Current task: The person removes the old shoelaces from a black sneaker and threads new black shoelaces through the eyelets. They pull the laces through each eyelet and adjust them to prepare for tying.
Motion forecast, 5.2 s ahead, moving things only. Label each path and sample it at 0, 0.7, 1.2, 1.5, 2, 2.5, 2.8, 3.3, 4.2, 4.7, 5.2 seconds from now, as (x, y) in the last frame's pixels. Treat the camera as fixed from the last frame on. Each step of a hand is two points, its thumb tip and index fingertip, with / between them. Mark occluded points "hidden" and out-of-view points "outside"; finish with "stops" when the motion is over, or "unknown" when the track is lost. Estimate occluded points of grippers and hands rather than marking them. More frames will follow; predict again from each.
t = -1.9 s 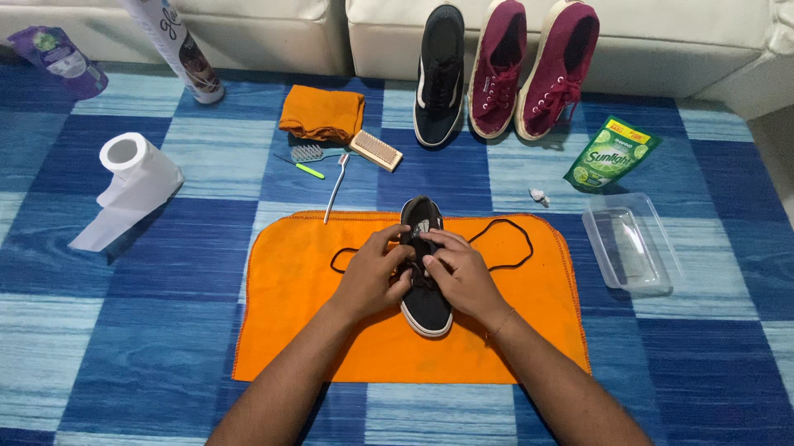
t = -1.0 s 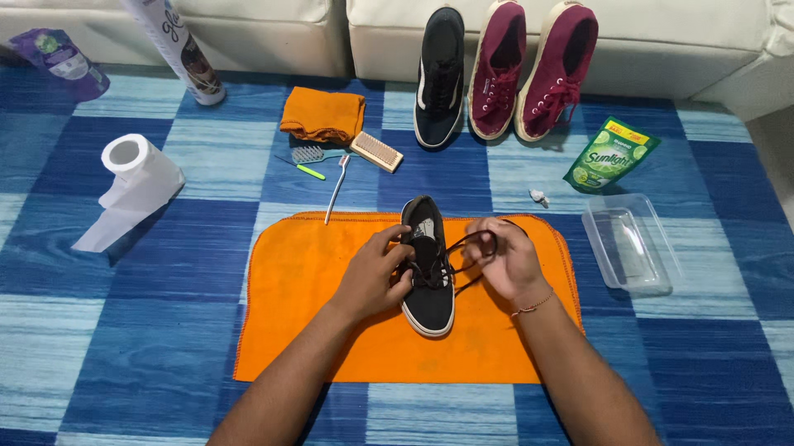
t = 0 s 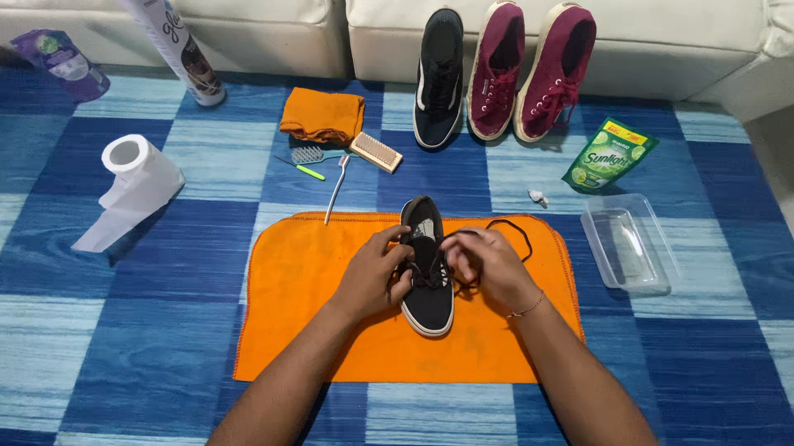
black shoelace: (469, 258) (477, 249) (484, 252) (477, 247) (490, 231) (490, 232) (490, 232) (474, 254) (460, 276) (460, 277) (443, 262)
left hand: (409, 272)/(412, 255) (409, 272)/(413, 255) (409, 272)/(413, 256) (426, 276)/(426, 256) (415, 262)/(419, 262) (409, 256)/(413, 258) (436, 268)/(427, 257) (432, 268)/(427, 246) (426, 266)/(428, 261) (416, 266)/(432, 244) (400, 243)/(401, 243)
right hand: (460, 234)/(439, 243) (530, 212)/(506, 213) (531, 209)/(503, 217) (483, 249)/(495, 264) (450, 250)/(444, 245) stops

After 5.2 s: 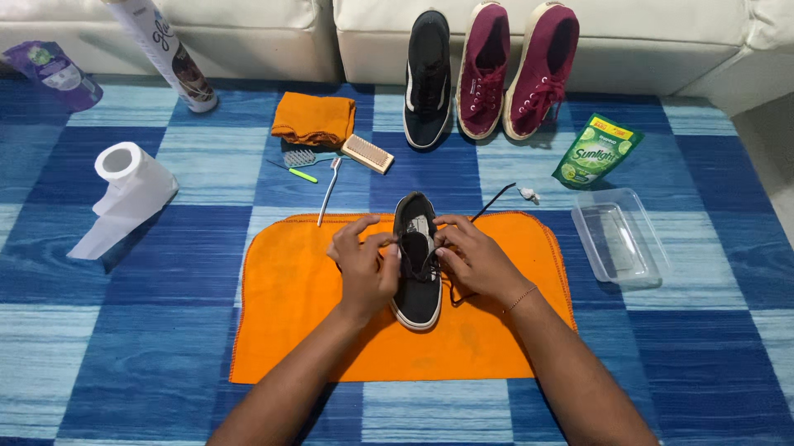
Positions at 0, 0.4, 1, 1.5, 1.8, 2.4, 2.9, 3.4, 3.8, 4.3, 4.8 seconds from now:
black shoelace: (434, 260) (433, 263) (419, 257) (435, 262) (428, 255) (466, 238) (450, 259) (447, 258) (449, 264) (445, 263) (463, 232)
left hand: (392, 243)/(393, 243) (416, 254)/(413, 256) (380, 246)/(382, 238) (414, 275)/(423, 257) (396, 263)/(404, 245) (396, 260)/(399, 253) stops
right hand: (439, 249)/(436, 249) (438, 249)/(437, 246) (438, 248)/(436, 248) (437, 250)/(436, 248) (415, 285)/(416, 265) (412, 273)/(441, 274) (437, 248)/(429, 261) (442, 245)/(444, 255) (444, 242)/(438, 257) (430, 258)/(429, 280) (417, 273)/(422, 265)

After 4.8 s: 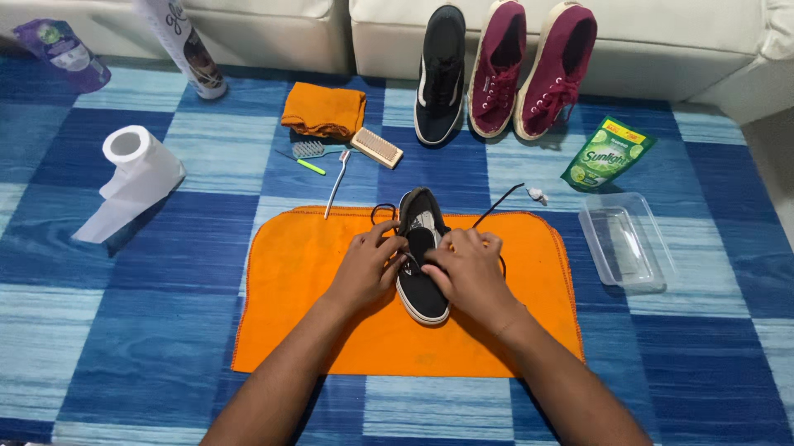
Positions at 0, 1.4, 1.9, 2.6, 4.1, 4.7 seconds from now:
black shoelace: (471, 229) (437, 260) (477, 228) (474, 224) (487, 219) (485, 218)
left hand: (404, 254)/(407, 249) (405, 254)/(409, 250) (404, 255)/(410, 248) (406, 254)/(409, 250) (431, 268)/(424, 265) (422, 255)/(417, 258)
right hand: (424, 268)/(429, 260) (435, 247)/(441, 255) (425, 263)/(424, 260) (430, 258)/(431, 259) (451, 251)/(447, 226) (450, 250)/(446, 227)

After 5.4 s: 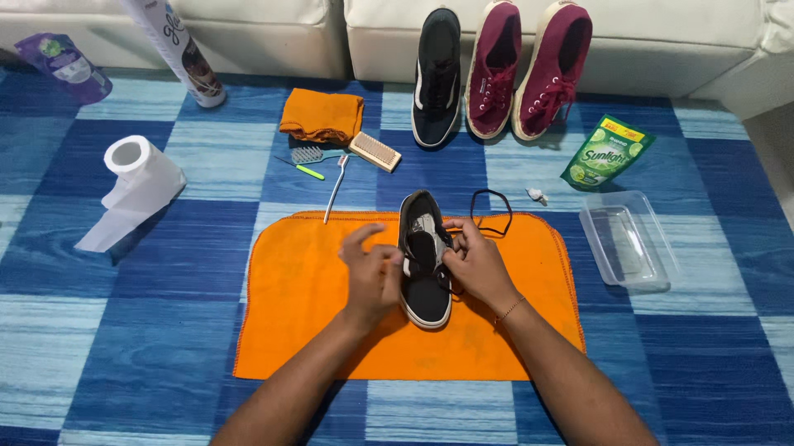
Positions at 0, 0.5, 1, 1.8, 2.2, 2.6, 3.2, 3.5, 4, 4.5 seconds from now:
black shoelace: (481, 223) (480, 223) (479, 223) (397, 258) (395, 256) (445, 241) (447, 240) (456, 244) (456, 235) (470, 241)
left hand: (397, 254)/(397, 260) (425, 268)/(425, 265) (426, 272)/(427, 260) (332, 236)/(338, 242) (319, 230)/(329, 238) (418, 283)/(436, 261) (427, 286)/(421, 276) stops
right hand: (449, 254)/(445, 230) (448, 253)/(444, 229) (448, 252)/(444, 228) (449, 252)/(444, 228) (449, 252)/(444, 228) (443, 267)/(451, 268) (448, 286)/(459, 287) (474, 280)/(486, 281) (444, 280)/(449, 278) (489, 276)/(493, 280)

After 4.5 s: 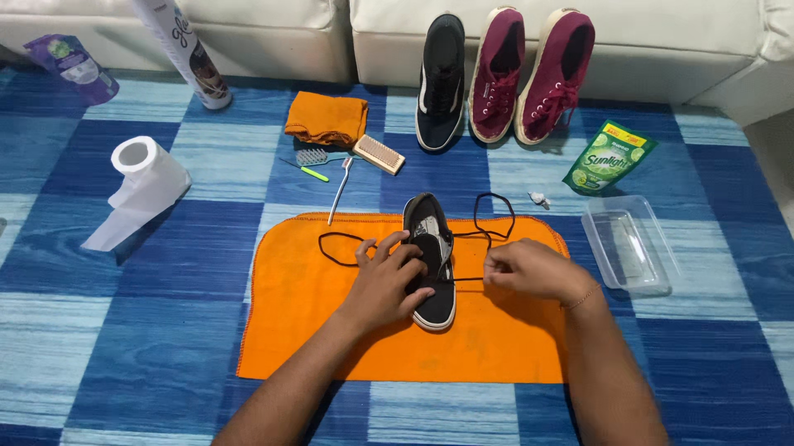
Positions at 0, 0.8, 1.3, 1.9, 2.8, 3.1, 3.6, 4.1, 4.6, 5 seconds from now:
black shoelace: (474, 243) (479, 235) (489, 239) (489, 238) (490, 236) (488, 236) (489, 237) stops
right hand: (492, 277)/(497, 281) (463, 285)/(475, 278) (498, 276)/(514, 283) (494, 273)/(509, 283) (453, 284)/(462, 291) (482, 283)/(490, 288) (479, 280)/(484, 289) (445, 281)/(458, 292) (495, 272)/(511, 284) (485, 275)/(505, 202)

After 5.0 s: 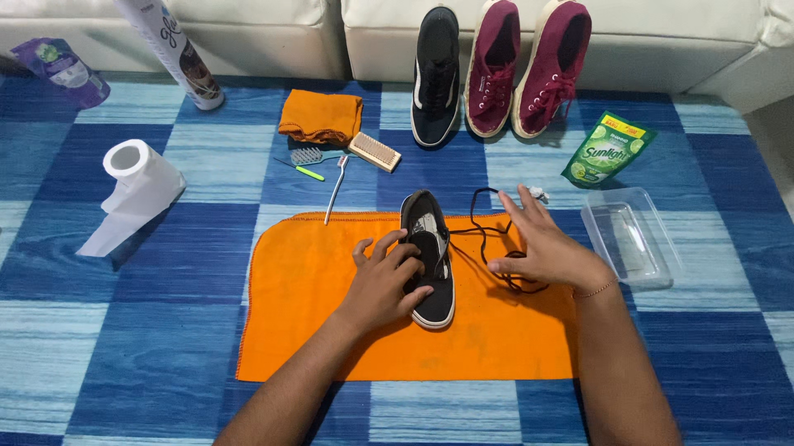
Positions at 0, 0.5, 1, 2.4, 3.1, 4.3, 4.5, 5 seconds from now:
black sneaker with white stripe: (429, 260) (426, 259) (427, 260) (426, 244) (427, 220) stops
black shoelace: (490, 243) (490, 243) (476, 236) (477, 258) (492, 263) (430, 297) (438, 293) (449, 295)
left hand: (429, 286)/(419, 274) (429, 284)/(422, 258) (428, 283)/(422, 258) (434, 260)/(428, 253) (442, 237)/(429, 226) (409, 291)/(413, 274) (399, 288)/(410, 272) (402, 283)/(406, 277)
right hand: (483, 272)/(502, 198) (445, 292)/(460, 225) (468, 248)/(471, 238) (470, 266)/(481, 271) (491, 256)/(494, 262) (454, 300)/(450, 289) (474, 278)/(467, 271) (483, 279)/(469, 262)

